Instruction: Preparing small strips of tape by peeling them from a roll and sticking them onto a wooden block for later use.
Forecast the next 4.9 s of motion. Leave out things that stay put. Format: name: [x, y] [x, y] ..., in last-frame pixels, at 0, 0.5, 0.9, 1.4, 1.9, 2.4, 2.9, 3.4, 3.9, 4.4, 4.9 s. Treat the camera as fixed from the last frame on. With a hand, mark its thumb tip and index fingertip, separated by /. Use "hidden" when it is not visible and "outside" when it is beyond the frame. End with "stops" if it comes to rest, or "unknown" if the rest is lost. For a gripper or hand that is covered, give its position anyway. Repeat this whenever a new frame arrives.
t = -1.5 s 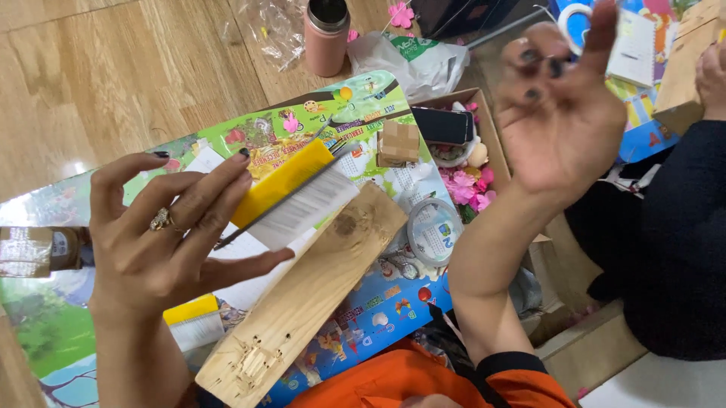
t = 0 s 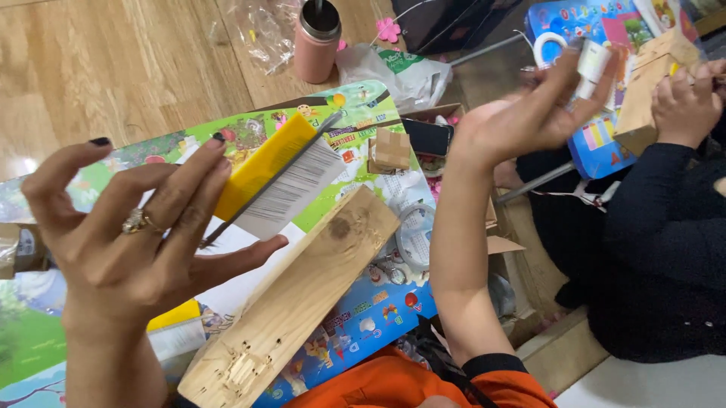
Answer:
small booklet with yellow cover and grey spine strip: [278, 176] [278, 178] [276, 176] [258, 159] [267, 163] [274, 151] stops
left hand: [293, 228]/[215, 172] [288, 231]/[212, 181] [289, 235]/[216, 171] [270, 201]/[205, 148] [272, 197]/[210, 145] [280, 188]/[255, 132] [271, 178]/[247, 133] [274, 174]/[250, 132] [268, 173]/[252, 135] [256, 167]/[251, 136] [256, 180]/[250, 151]
right hand: [572, 58]/[619, 61] [694, 111]/[667, 98] [650, 72]/[703, 90] [360, 115]/[331, 71] [322, 131]/[316, 113] [327, 118]/[324, 107] [328, 121]/[319, 101] [334, 127]/[329, 114] [332, 130]/[328, 117] [331, 133]/[328, 121] [354, 111]/[340, 66]

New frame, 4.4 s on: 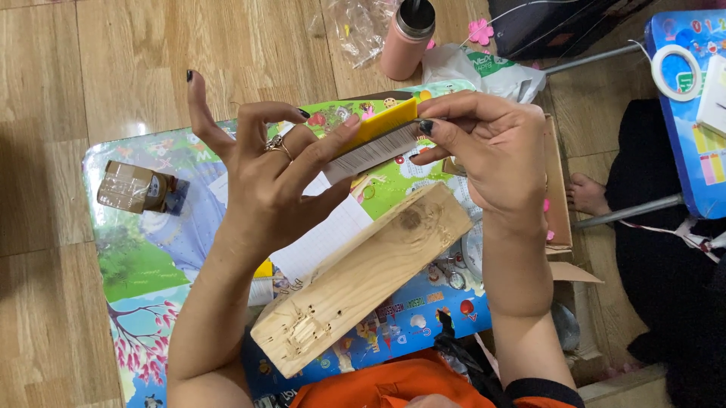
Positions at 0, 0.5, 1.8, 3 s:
left hand: [353, 147]/[358, 116] [354, 157]/[358, 129] [345, 157]/[347, 125] [360, 173]/[339, 124]
right hand: [426, 123]/[425, 112] [456, 103]/[449, 58] [441, 118]/[446, 101] [361, 176]/[352, 169]

